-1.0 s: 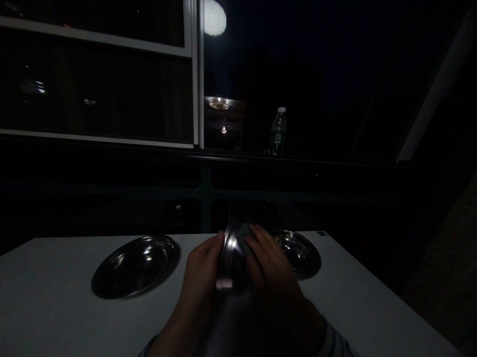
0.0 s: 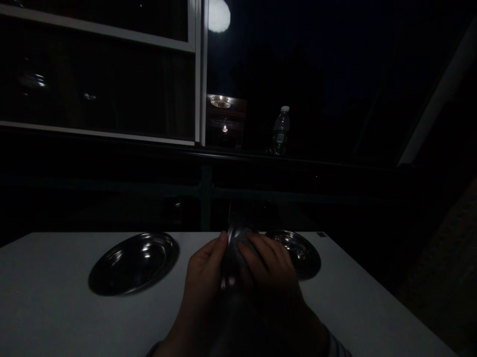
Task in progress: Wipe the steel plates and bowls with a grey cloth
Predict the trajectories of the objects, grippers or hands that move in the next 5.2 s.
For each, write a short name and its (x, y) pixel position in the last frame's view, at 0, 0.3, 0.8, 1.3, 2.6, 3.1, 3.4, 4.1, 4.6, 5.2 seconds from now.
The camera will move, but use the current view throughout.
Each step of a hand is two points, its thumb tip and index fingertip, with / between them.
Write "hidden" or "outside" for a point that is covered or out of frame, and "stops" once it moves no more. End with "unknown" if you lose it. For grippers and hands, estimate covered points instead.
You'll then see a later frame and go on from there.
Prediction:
small steel bowl: (237, 252) (235, 246) (235, 240) (238, 239) (239, 239) (237, 247) (232, 240) (238, 248) (238, 256) (239, 261)
grey cloth: (241, 245) (240, 251) (233, 252) (234, 255) (239, 251) (239, 247) (234, 252) (238, 246) (242, 248) (246, 248)
left hand: (230, 234)/(239, 245) (229, 233)/(235, 246) (223, 231)/(230, 243) (224, 233)/(229, 248) (230, 234)/(233, 255) (232, 235)/(239, 250) (222, 231)/(231, 241) (233, 237)/(239, 254) (238, 238)/(240, 260) (236, 241)/(234, 268)
right hand: (245, 268)/(238, 246) (241, 272)/(235, 250) (234, 276)/(228, 259) (234, 279)/(229, 260) (237, 269)/(233, 251) (241, 268)/(236, 246) (233, 280)/(226, 258) (242, 273)/(236, 250) (244, 266)/(239, 245) (252, 265)/(246, 243)

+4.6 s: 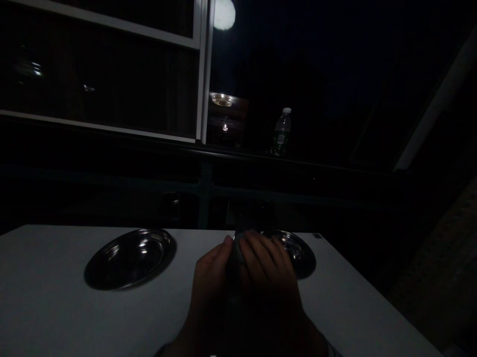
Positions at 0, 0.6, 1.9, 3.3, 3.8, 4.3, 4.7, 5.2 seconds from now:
small steel bowl: (237, 254) (238, 258) (240, 244) (242, 265) (244, 244) (245, 264) (241, 245) (243, 259)
grey cloth: (241, 246) (245, 246) (233, 255) (247, 251) (235, 257) (254, 252) (233, 257) (256, 250)
left hand: (238, 236)/(239, 258) (235, 238)/(233, 265) (218, 234)/(223, 248) (233, 243)/(234, 272) (227, 241)/(230, 263) (236, 241)/(234, 270) (225, 237)/(226, 255) (233, 237)/(238, 257)
right hand: (243, 264)/(238, 243) (250, 263)/(244, 242) (227, 279)/(223, 259) (255, 258)/(247, 239) (239, 273)/(234, 253) (265, 252)/(255, 236) (233, 277)/(227, 260) (264, 254)/(254, 236)

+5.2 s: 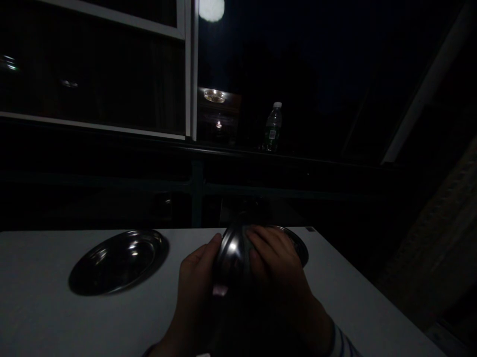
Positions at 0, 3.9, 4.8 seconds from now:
small steel bowl: (233, 257) hidden (223, 237)
grey cloth: (247, 247) (217, 259) (221, 253)
right hand: (255, 250)/(245, 233) (215, 285)/(209, 272) (224, 276)/(219, 259)

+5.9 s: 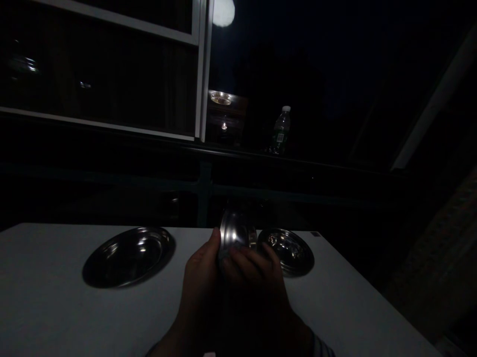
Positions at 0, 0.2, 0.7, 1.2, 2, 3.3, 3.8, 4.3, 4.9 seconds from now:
small steel bowl: (236, 237) (239, 250) (239, 260) (242, 262) (248, 263) (239, 255) (243, 255) (247, 258) (251, 263)
grey cloth: (230, 254) (245, 247) (244, 251) (246, 253) (259, 249) (246, 249) (259, 244) (258, 244) (266, 244)
left hand: (224, 230)/(235, 248) (235, 233)/(246, 249) (228, 232)/(238, 268) (231, 235)/(234, 269) (242, 237)/(238, 265) (233, 234)/(239, 254) (231, 233)/(241, 255) (237, 236)/(244, 264) (249, 275)/(240, 256)
right hand: (232, 280)/(225, 263) (250, 263)/(244, 244) (249, 263)/(245, 242) (256, 256)/(248, 238) (266, 248)/(257, 231) (249, 265)/(243, 244) (260, 256)/(256, 233) (263, 259)/(255, 236) (273, 248)/(263, 230)

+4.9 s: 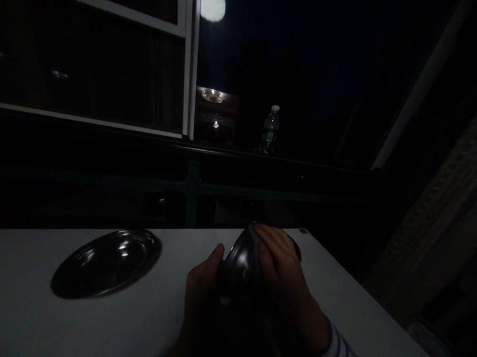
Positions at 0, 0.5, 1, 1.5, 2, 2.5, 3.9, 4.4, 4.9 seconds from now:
small steel bowl: (238, 264) (240, 264) (231, 247) (226, 243) (221, 242) (215, 240) (233, 244) (238, 261) (237, 246)
grey cloth: (253, 244) (255, 244) (226, 258) (216, 262) (213, 269) (209, 269) hidden (243, 247) (230, 259)
left hand: (236, 276)/(228, 257) (235, 275)/(228, 255) (224, 264)/(222, 248) (217, 238)/(223, 243) unknown
right hand: (261, 247)/(251, 230) (262, 248)/(251, 231) (231, 269)/(223, 253) (218, 281)/(205, 273) (212, 295)/(201, 278) (216, 296)/(204, 284) (222, 284)/(216, 263) (253, 254)/(244, 231) (235, 273)/(229, 251)

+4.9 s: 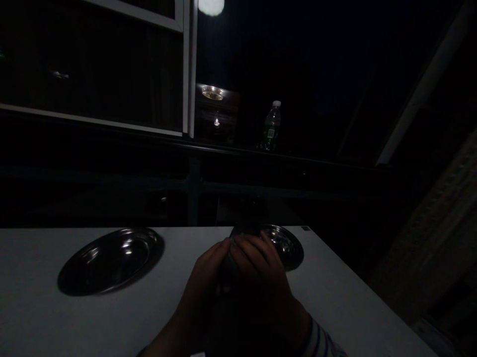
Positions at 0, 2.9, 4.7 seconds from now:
small steel bowl: (238, 244) (231, 259) hidden
grey cloth: (232, 257) (239, 248) (236, 251)

